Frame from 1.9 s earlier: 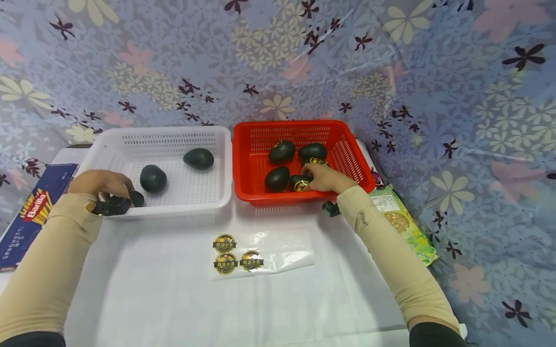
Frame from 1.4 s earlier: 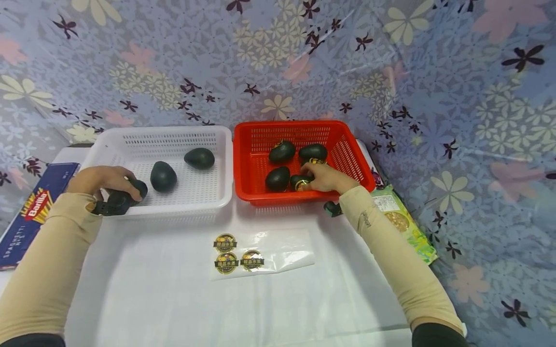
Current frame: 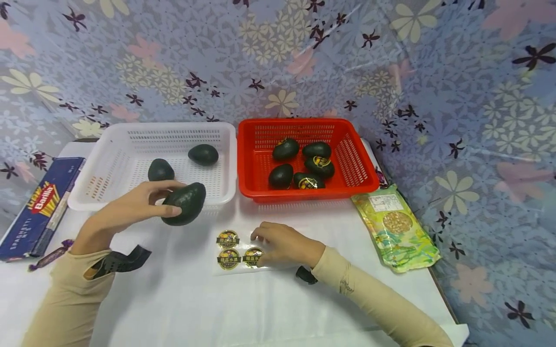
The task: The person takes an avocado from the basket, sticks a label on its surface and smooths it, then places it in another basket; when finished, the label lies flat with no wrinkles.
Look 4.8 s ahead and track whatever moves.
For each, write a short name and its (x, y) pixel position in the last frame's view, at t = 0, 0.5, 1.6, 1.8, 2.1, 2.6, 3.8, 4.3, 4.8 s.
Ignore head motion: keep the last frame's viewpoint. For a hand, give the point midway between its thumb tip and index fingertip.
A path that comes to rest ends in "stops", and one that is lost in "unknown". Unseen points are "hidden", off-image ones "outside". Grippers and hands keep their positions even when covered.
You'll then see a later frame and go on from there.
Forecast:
dark green avocado: (184, 203) (208, 244) (220, 254) (220, 254) (221, 255) (221, 254) (242, 226) (242, 217) (243, 218)
round black and gold sticker: (254, 257) (254, 257) (253, 257) (252, 257) (253, 258) (253, 258) (266, 214) (255, 216) (257, 220)
left hand: (193, 199) (222, 247) (232, 258) (233, 257) (233, 257) (233, 257) (255, 226) (257, 219) (258, 219)
right hand: (263, 251) (260, 255) (260, 256) (260, 257) (260, 259) (260, 260) (266, 206) (259, 208) (258, 211)

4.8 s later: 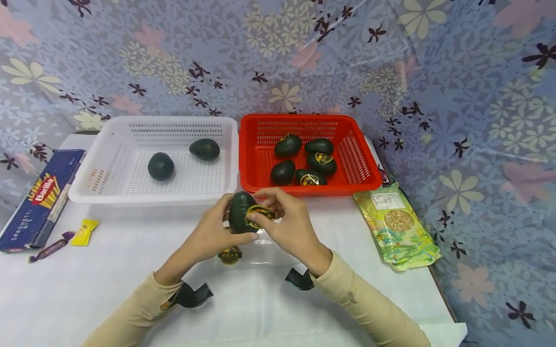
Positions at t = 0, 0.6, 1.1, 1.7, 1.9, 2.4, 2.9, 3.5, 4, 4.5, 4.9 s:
dark green avocado: (244, 214) (246, 217) (242, 225) (245, 202) (258, 200) (329, 162) (338, 165) (331, 175) (329, 176) stops
dark green avocado: (161, 166) (161, 166) (161, 166) (161, 166) (161, 166) (161, 166) (161, 166) (163, 171) (163, 172) (165, 169) (176, 161)
dark green avocado with gold label: (282, 173) (282, 173) (282, 173) (282, 173) (282, 173) (282, 173) (282, 173) (282, 173) (282, 173) (275, 171) (263, 164)
dark green avocado with gold label: (322, 163) (322, 163) (322, 163) (322, 163) (322, 163) (322, 163) (322, 163) (322, 163) (314, 161) stops
round black and gold sticker: (259, 216) (257, 217) (247, 228) (252, 203) (266, 201) (331, 160) (339, 163) (334, 173) (329, 175) stops
left hand: (259, 215) (263, 214) (259, 218) (260, 197) (272, 195) (228, 137) (178, 140) (180, 168) (181, 171) (185, 166) (195, 161)
right hand: (259, 207) (261, 212) (267, 222) (257, 207) (263, 201) (329, 161) (343, 166) (339, 175) (334, 175) (332, 175) (325, 170)

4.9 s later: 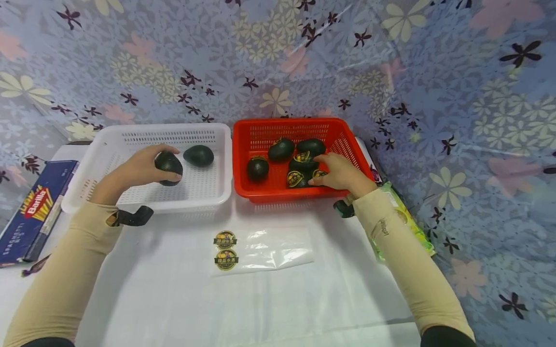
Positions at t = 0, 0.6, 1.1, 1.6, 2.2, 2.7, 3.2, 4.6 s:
dark green avocado: (169, 168) (191, 244) (211, 272) (211, 277) (211, 282) (212, 283) (213, 282) (222, 213)
round black and gold sticker: (225, 240) (225, 240) (225, 240) (222, 239) (222, 239) (223, 240) (224, 231) (244, 207)
left hand: (189, 167) (214, 247) (224, 276) (225, 283) (225, 286) (225, 289) (227, 289) (239, 210)
right hand: (318, 171) (265, 223) (236, 235) (231, 239) (232, 239) (230, 240) (231, 230) (248, 201)

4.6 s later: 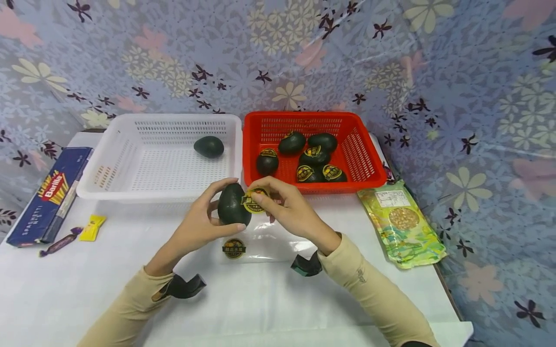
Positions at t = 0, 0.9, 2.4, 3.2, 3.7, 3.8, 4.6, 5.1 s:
dark green avocado: (234, 206) (243, 207) (246, 197) (290, 155) (290, 165) (290, 165) stops
round black and gold sticker: (255, 200) (251, 209) (246, 202) (285, 153) (285, 162) (285, 163) stops
left hand: (249, 204) (260, 205) (251, 184) (223, 104) (221, 142) (221, 147) (219, 157) (214, 148)
right hand: (259, 194) (254, 203) (265, 193) (292, 155) (292, 165) (292, 166) (292, 168) (275, 183)

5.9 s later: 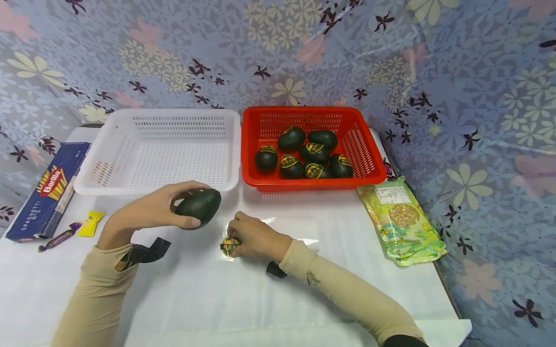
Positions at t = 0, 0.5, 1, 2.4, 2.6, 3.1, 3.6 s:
dark green avocado: (198, 206) (210, 231) (211, 234) (245, 206) (245, 206) (249, 206) hidden
round black and gold sticker: (230, 247) (230, 247) (234, 253) (251, 210) (251, 209) (256, 208) hidden
left hand: (214, 207) (223, 233) (222, 237) (259, 207) (260, 206) (263, 195) unknown
right hand: (239, 246) (240, 247) (243, 252) (259, 200) (259, 201) (264, 200) unknown

